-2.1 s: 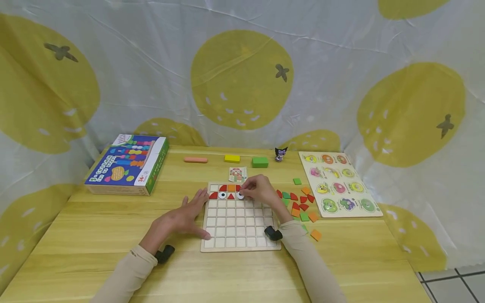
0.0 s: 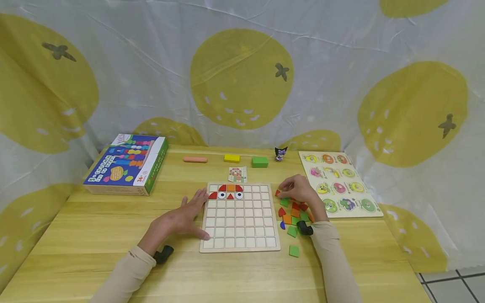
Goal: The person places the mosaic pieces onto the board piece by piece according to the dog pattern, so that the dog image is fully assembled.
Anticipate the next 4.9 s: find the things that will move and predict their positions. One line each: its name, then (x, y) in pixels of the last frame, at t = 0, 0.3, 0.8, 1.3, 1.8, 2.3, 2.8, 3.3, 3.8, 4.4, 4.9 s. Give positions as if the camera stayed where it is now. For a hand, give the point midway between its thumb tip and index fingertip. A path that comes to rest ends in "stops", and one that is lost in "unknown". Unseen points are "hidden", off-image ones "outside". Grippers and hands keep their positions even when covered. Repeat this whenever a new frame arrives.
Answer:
red quarter-circle tile: (278, 194) (278, 194) (277, 192) (277, 191) (257, 192) (250, 195) stops
right hand: (274, 193) (273, 194) (272, 195) (271, 191) (253, 191) (245, 193) (242, 194) (242, 195) (265, 182) (295, 181) (294, 187)

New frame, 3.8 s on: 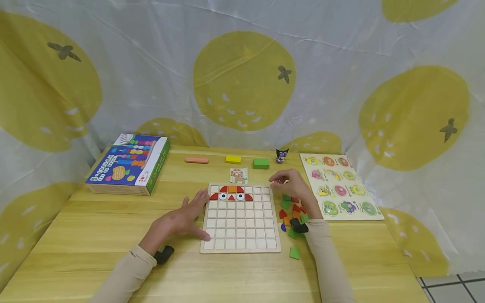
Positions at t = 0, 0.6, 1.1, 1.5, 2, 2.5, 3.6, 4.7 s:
green square tile: (298, 183) (298, 183) (297, 186) (296, 185) (288, 183) (241, 198) (213, 205) (213, 205)
right hand: (266, 184) (296, 183) (295, 188) (295, 187) (286, 182) (239, 196) (210, 203) (265, 193)

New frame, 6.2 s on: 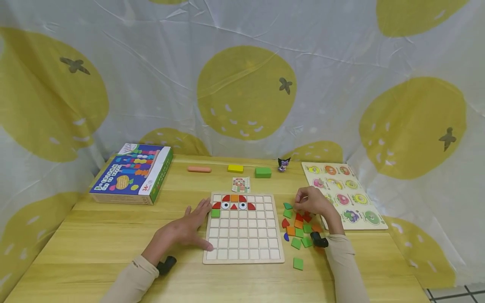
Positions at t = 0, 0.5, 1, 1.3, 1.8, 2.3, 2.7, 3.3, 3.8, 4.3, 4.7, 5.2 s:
red quarter-circle tile: (296, 205) (292, 207) (279, 207) (267, 211) (244, 209) (226, 212) stops
right hand: (292, 206) (285, 205) (273, 205) (262, 208) (241, 206) (222, 209) (221, 211) (222, 211) (259, 198) (301, 208) (302, 212) (295, 211)

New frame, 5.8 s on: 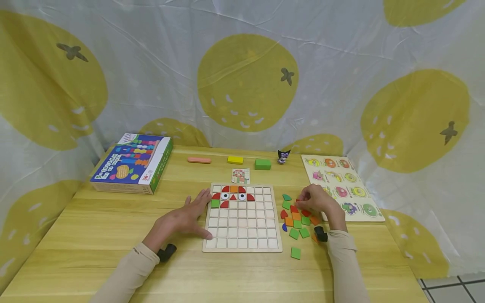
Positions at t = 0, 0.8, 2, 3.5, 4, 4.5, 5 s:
red quarter-circle tile: (296, 204) (252, 204) (242, 205) stops
green square tile: (286, 205) hidden hidden (286, 204) (272, 201) (253, 203) (250, 205)
right hand: (294, 206) (247, 203) (237, 205) (283, 206) (268, 199) (249, 200) (247, 202)

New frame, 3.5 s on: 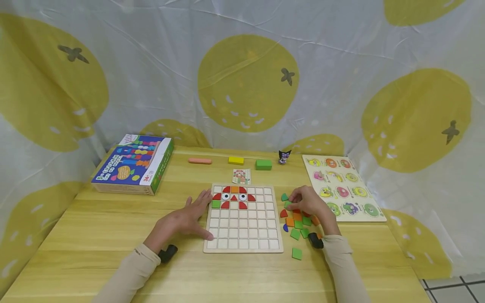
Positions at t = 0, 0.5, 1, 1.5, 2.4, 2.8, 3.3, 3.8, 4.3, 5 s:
green square tile: (287, 205) (272, 201) (254, 203) stops
red quarter-circle tile: (311, 204) (311, 204) (311, 204) (311, 204) (311, 204) (312, 205) (311, 200) (289, 191) (231, 208) (213, 211)
right hand: (284, 206) (269, 199) (250, 201) (248, 203) (285, 190) (306, 204) (308, 204) (282, 193) (226, 205) (208, 211)

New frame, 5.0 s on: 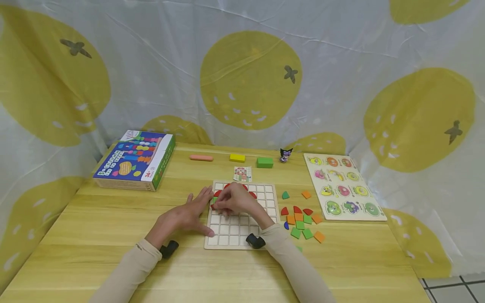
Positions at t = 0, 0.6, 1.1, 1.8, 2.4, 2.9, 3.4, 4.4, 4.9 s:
red quarter-circle tile: (284, 211) (284, 211) (284, 211) (284, 211) (285, 212) (283, 208) (265, 212) (230, 210) (225, 209)
right hand: (209, 208) (210, 208) (213, 208) (277, 210) (280, 212) (276, 210) (256, 209) (225, 208) (217, 209)

